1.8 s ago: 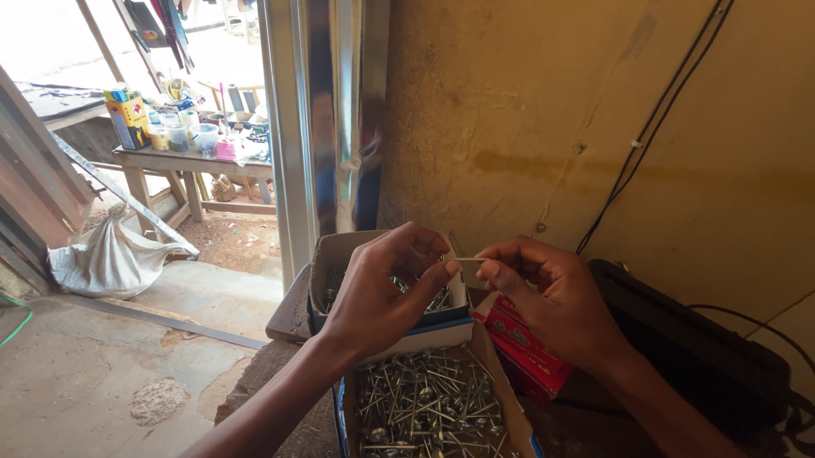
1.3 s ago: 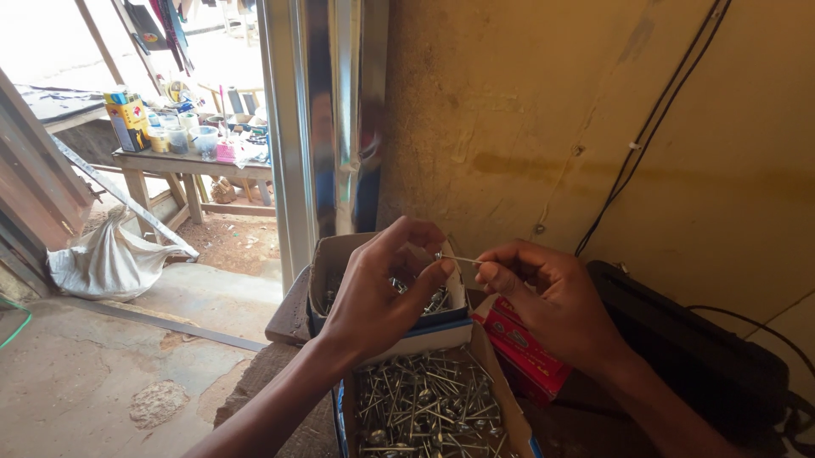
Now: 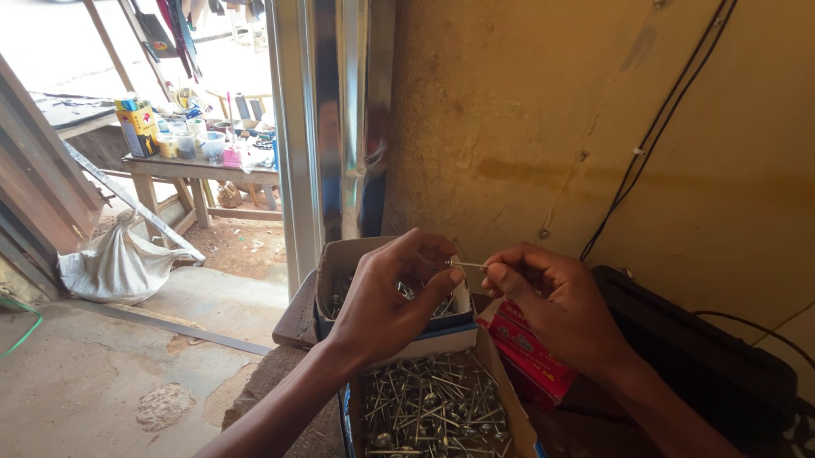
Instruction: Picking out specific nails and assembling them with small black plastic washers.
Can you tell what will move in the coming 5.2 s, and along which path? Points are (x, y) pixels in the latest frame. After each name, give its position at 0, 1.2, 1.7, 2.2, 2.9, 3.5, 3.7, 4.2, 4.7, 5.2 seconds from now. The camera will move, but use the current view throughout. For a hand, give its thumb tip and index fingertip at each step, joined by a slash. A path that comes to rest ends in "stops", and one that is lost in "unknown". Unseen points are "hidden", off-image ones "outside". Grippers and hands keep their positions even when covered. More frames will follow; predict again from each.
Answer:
steel roofing nail: (469, 265) (436, 241) hidden hidden hidden hidden hidden hidden (417, 258) (413, 258)
steel roofing nail: hidden hidden hidden hidden hidden hidden hidden (457, 336) (450, 345) (478, 326)
left hand: (459, 274)/(449, 257) (435, 260)/(431, 246) (444, 280)/(455, 269) (490, 433)/(488, 391) (476, 423)/(481, 413) (475, 385)/(501, 383) (470, 368)/(489, 367) (446, 299)/(463, 284) (443, 290)/(456, 265) (445, 289)/(455, 266)
right hand: (498, 274)/(487, 275) (496, 278)/(482, 282) (497, 278)/(483, 282) (496, 279)/(485, 282) (494, 274)/(483, 279) (493, 277)/(483, 281) (492, 277)/(483, 282) (481, 305)/(466, 282) (473, 347)/(470, 320) (482, 343)/(480, 322)

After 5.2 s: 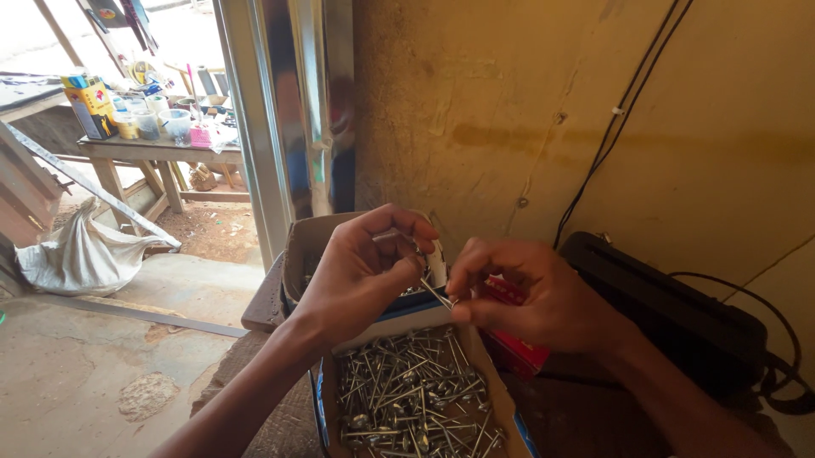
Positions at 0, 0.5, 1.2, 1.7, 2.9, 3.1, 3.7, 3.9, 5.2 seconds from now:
steel roofing nail: (385, 235) (363, 225) (361, 224) (363, 225) hidden hidden hidden hidden (381, 239)
steel roofing nail: (436, 293) (420, 270) (429, 251) (436, 234) (458, 258) (464, 246) (447, 264) (443, 258) (445, 250)
left hand: (421, 266)/(430, 241) (392, 243)/(399, 219) (401, 230)/(398, 210) (404, 236)/(400, 212) (445, 277)/(442, 254) (437, 265)/(439, 247) (437, 268)/(439, 259) (435, 261)/(431, 260) (423, 247)/(428, 239)
right hand: (461, 320)/(458, 299) (489, 306)/(469, 294) (461, 305)/(453, 309) (469, 252)/(458, 250) (473, 264)/(462, 244) (472, 258)/(452, 238) (462, 273)/(455, 253) (464, 268)/(455, 253) (476, 253)/(464, 251)

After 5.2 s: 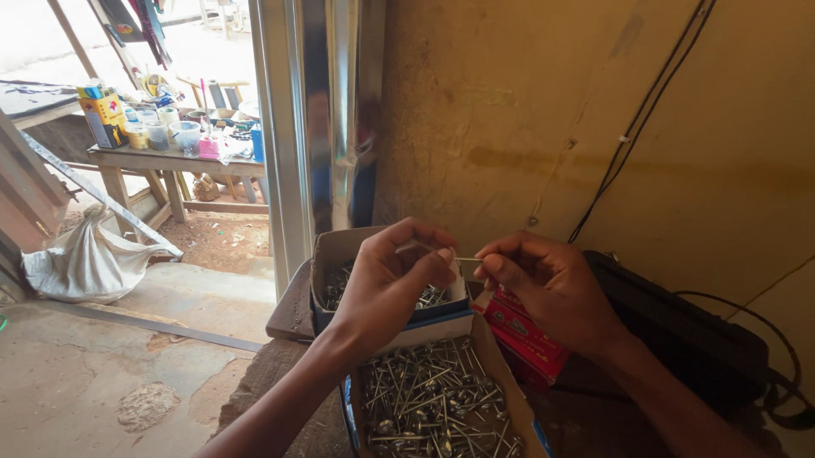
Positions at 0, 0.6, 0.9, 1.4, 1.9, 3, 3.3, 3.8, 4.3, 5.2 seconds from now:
steel roofing nail: (466, 260) (455, 269) (478, 293) (496, 327) hidden hidden hidden hidden hidden hidden
red cardboard box: (523, 332) (523, 332) (530, 318) (538, 312) (546, 301) (549, 302) (551, 302) (553, 302) (549, 303) (547, 305)
left hand: (447, 256)/(451, 249) (448, 271)/(459, 251) (448, 279)/(469, 272) (478, 331)/(510, 310) (475, 330)/(509, 312) (477, 335)/(507, 320) (477, 337)/(505, 326) (483, 340)/(514, 327) (480, 333)/(507, 268) (482, 333)/(509, 285)
right hand: (494, 264)/(481, 262) (512, 261)/(499, 242) (532, 311)/(499, 286) (513, 297)/(529, 273) (564, 217)/(556, 205) (569, 291)/(569, 298) (567, 285)/(560, 290) (570, 285)/(554, 281) (556, 278)/(565, 279) (524, 282)/(519, 268)

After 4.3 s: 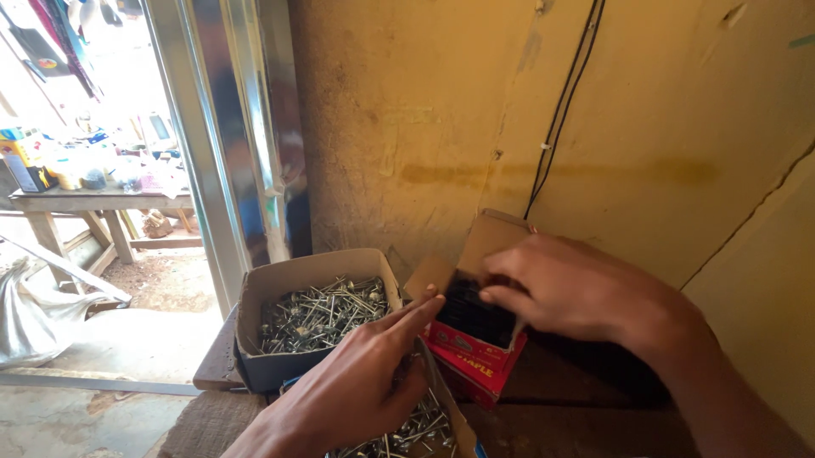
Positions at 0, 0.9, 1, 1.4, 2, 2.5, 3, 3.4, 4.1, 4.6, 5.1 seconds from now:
steel roofing nail: hidden hidden hidden (431, 390) (413, 358) (410, 353) (409, 349) (412, 342) (397, 291) (406, 311) (406, 328)
red cardboard box: (476, 329) (474, 333) (472, 337) (472, 334) (468, 337) (469, 336) (466, 340) (462, 347) stops
small black plastic washer: hidden hidden hidden hidden hidden hidden hidden (455, 263) (425, 280) (415, 297) (409, 319)
left hand: (410, 368)/(436, 295) (411, 369)/(438, 313) (409, 372)/(440, 319) (404, 369)/(438, 309) (389, 345)/(415, 298) (385, 327)/(411, 297) (384, 322)/(409, 291) (398, 323)/(410, 290) (388, 315)/(385, 282) (404, 326)/(400, 293) (414, 346)/(400, 313)
right hand: (487, 300)/(498, 298) (458, 306)/(453, 292) (462, 310)/(452, 293) (487, 323)/(488, 303) (482, 322)/(483, 300) (480, 321)/(477, 301) (482, 323)/(478, 297) (464, 260)/(455, 252) (444, 277)/(426, 266) (439, 312)/(427, 284) (436, 335)/(420, 305)

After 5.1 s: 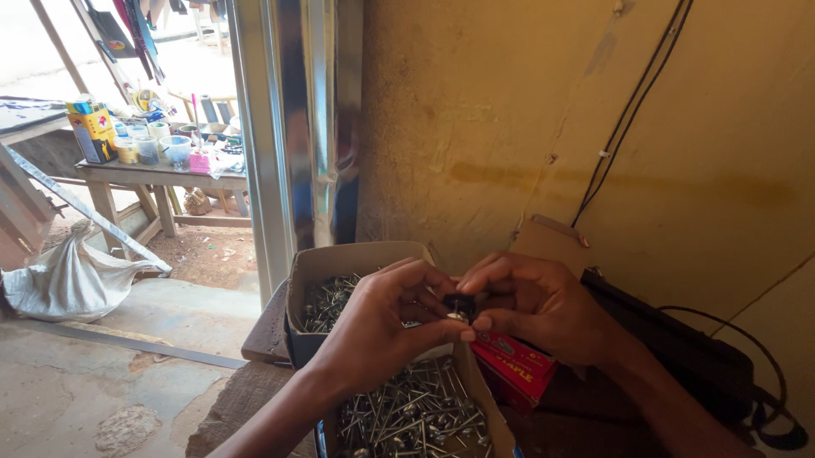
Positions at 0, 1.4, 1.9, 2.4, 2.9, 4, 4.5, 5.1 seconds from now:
steel roofing nail: (457, 314) (464, 299) (470, 290) (473, 286) (469, 285) (472, 283) (480, 278) (479, 284)
small black plastic washer: (460, 305) (459, 312) (459, 313) (460, 310) (455, 307) (453, 290) stops
left hand: (466, 331)/(452, 299) (449, 317)/(455, 300) (455, 312)/(464, 290) (450, 299)/(449, 279) (453, 311)/(457, 284) (446, 301)/(446, 275) (457, 309)/(454, 278) (452, 302)/(452, 276)
right hand: (484, 324)/(471, 293) (479, 298)/(469, 288) (492, 281)/(488, 271) (493, 276)/(488, 266) (491, 278)/(487, 267) (472, 296)/(471, 282) (478, 295)/(477, 280) (480, 300)/(478, 286)

